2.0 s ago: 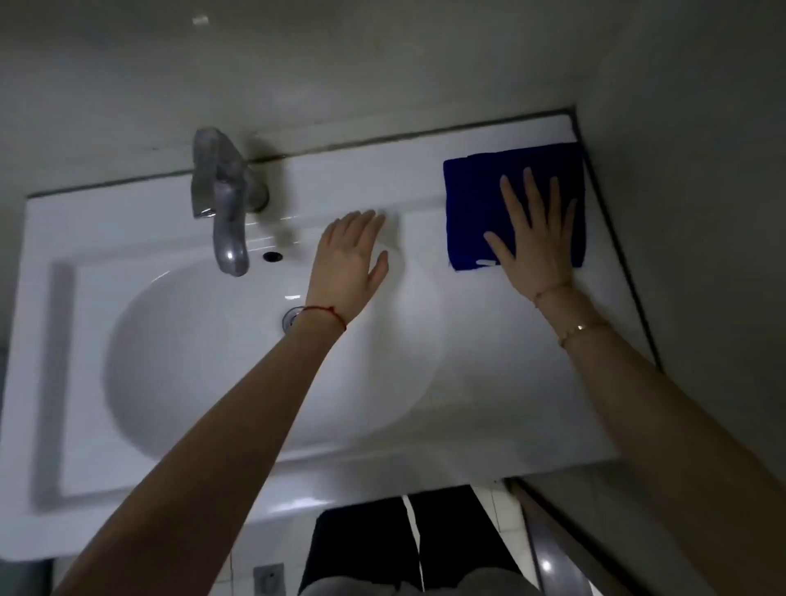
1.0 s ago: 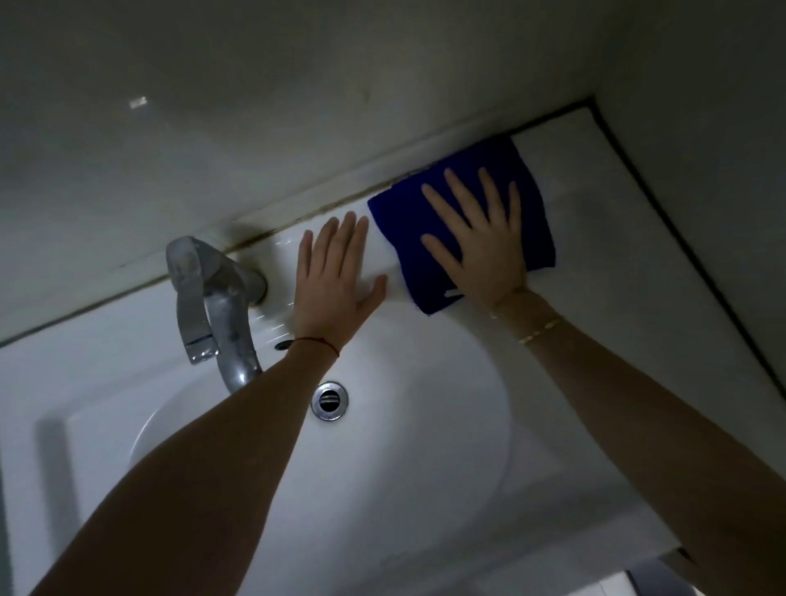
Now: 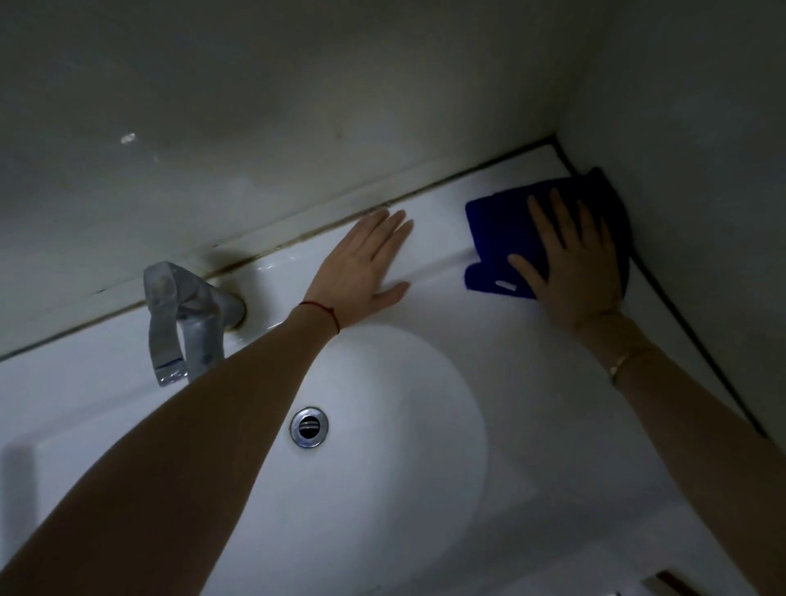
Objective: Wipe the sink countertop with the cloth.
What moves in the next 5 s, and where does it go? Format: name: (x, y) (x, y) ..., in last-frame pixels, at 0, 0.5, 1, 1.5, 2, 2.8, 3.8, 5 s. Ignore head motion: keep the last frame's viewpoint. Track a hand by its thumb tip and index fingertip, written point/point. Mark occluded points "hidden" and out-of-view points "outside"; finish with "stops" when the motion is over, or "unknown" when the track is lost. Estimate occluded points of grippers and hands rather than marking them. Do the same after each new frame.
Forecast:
dark blue cloth: (548, 236) (576, 258) (573, 251) (513, 217) (503, 219) (537, 218) (576, 266) (588, 282)
left hand: (408, 277)/(402, 219) (408, 277)/(401, 221) (408, 276)/(401, 221) (407, 279)/(401, 221) (408, 278)/(400, 221) (407, 276)/(402, 220) (443, 272)/(450, 209) (445, 264)/(445, 210)
right hand: (515, 252)/(540, 201) (555, 269)/(568, 222) (560, 241)/(571, 205) (475, 219)/(502, 176) (466, 213)/(492, 179) (511, 224)/(530, 183) (547, 273)/(573, 220) (558, 286)/(581, 233)

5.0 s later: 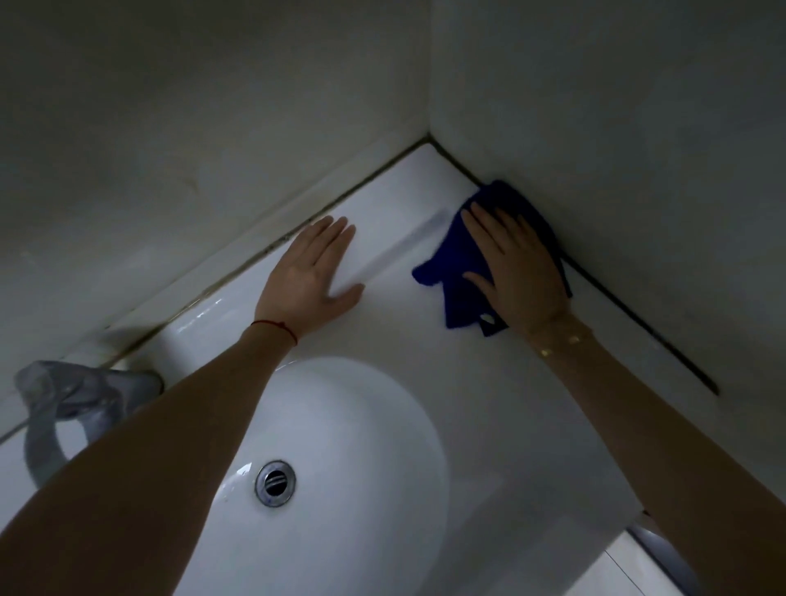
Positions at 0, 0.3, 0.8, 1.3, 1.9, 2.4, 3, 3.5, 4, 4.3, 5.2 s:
dark blue cloth: (494, 258) (505, 271) (615, 376) (499, 261) (412, 205) (398, 218) (450, 219) (468, 243) (575, 347) (582, 355) (415, 239)
right hand: (468, 270)/(473, 214) (476, 282)/(483, 225) (575, 385)/(605, 325) (475, 255)/(481, 215) (377, 201)/(402, 161) (380, 223)/(386, 180) (435, 234)/(434, 177) (455, 253)/(455, 199) (555, 361)/(565, 298) (559, 371)/(571, 307) (386, 241)/(390, 199)

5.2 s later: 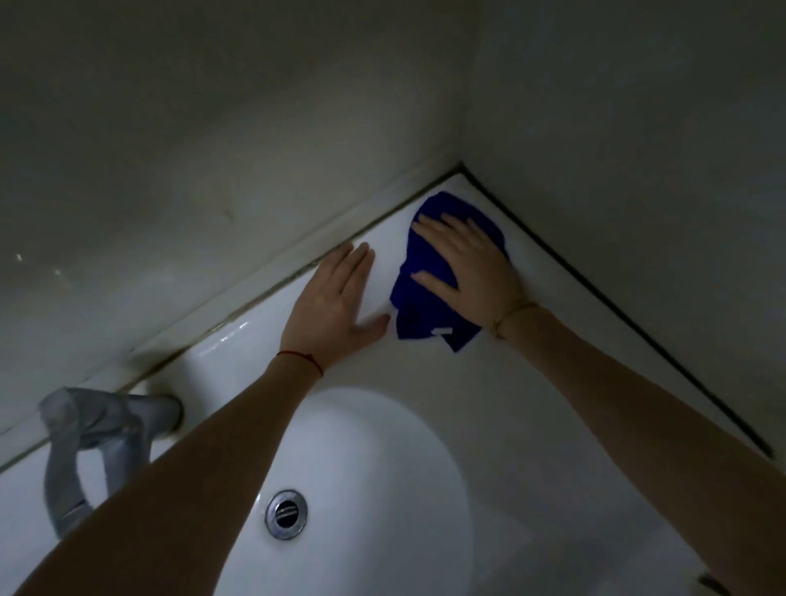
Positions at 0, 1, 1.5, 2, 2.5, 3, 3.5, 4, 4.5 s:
dark blue cloth: (447, 269) (431, 253) (507, 272) (544, 311) (514, 292) (531, 310) (640, 414) (496, 264) (462, 240)
right hand: (417, 270)/(422, 227) (394, 257)/(413, 213) (481, 284)/(495, 234) (519, 325)/(530, 267) (481, 287)/(499, 241) (502, 308)/(519, 252) (601, 418)/(626, 357) (476, 263)/(479, 213) (450, 217)/(461, 189)

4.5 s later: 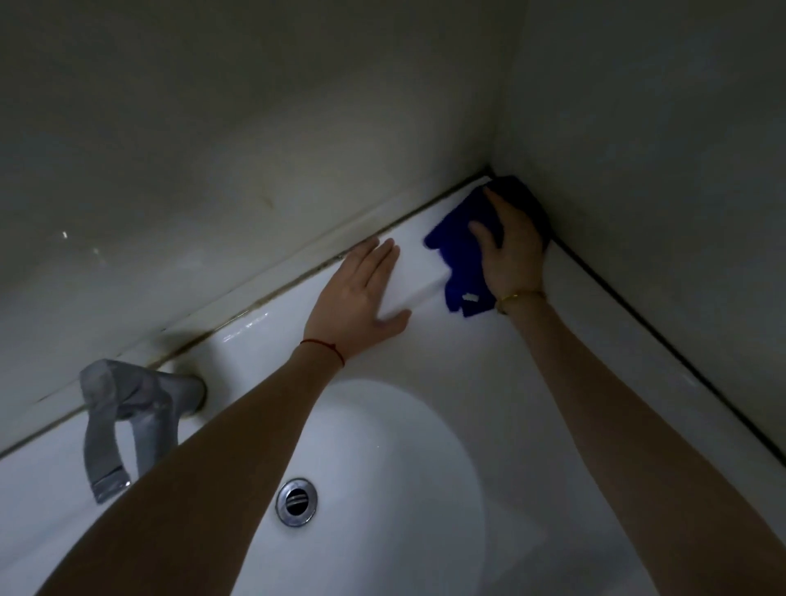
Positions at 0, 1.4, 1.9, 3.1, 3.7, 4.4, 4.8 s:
dark blue cloth: (486, 242) (516, 268) (566, 322) (652, 420) (627, 394) (469, 249) (457, 246)
right hand: (476, 219)/(488, 192) (486, 274)/(504, 225) (536, 329)/(554, 276) (615, 421)/(640, 362) (586, 388)/(611, 334) (446, 236)/(454, 205) (429, 242)/(441, 206)

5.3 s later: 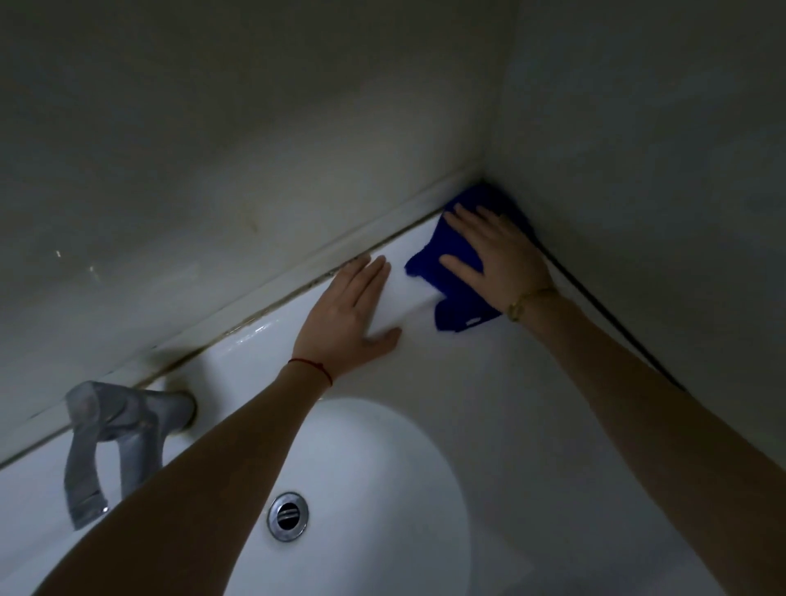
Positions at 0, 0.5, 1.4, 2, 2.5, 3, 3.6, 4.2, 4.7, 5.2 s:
dark blue cloth: (470, 254) (526, 300) (530, 311) (576, 366) (603, 396) (491, 265) (463, 255) (466, 271) (538, 313) (538, 312)
right hand: (447, 257)/(453, 215) (497, 306)/(516, 255) (503, 312)/(516, 258) (544, 366)/(560, 307) (568, 395)/(585, 334) (468, 247)/(479, 217) (442, 251)/(448, 211) (446, 272)/(455, 232) (515, 326)/(526, 274) (515, 325)/(526, 269)

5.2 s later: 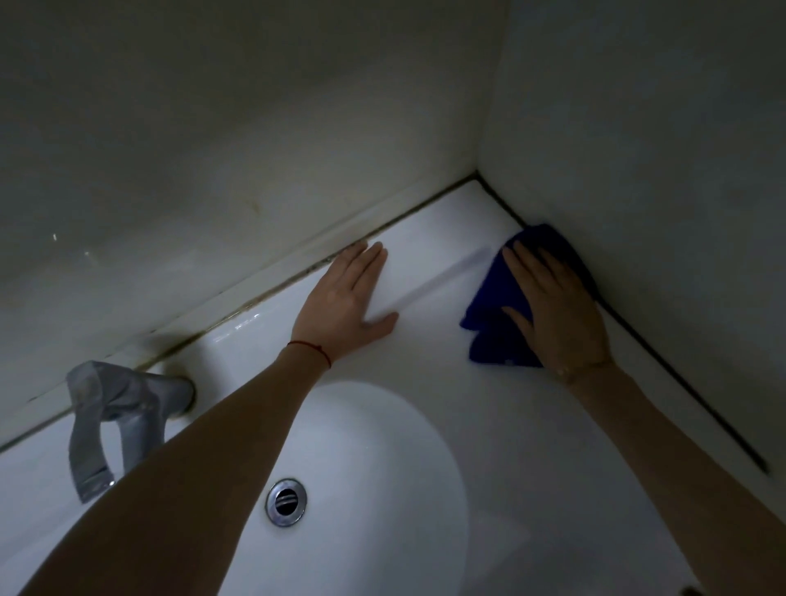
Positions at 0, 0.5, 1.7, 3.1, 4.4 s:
dark blue cloth: (528, 295) (513, 283) (472, 250) (518, 281) (641, 424)
right hand: (507, 308)/(516, 254) (490, 290)/(501, 237) (452, 234)/(458, 206) (492, 291)/(509, 242) (606, 432)/(632, 372)

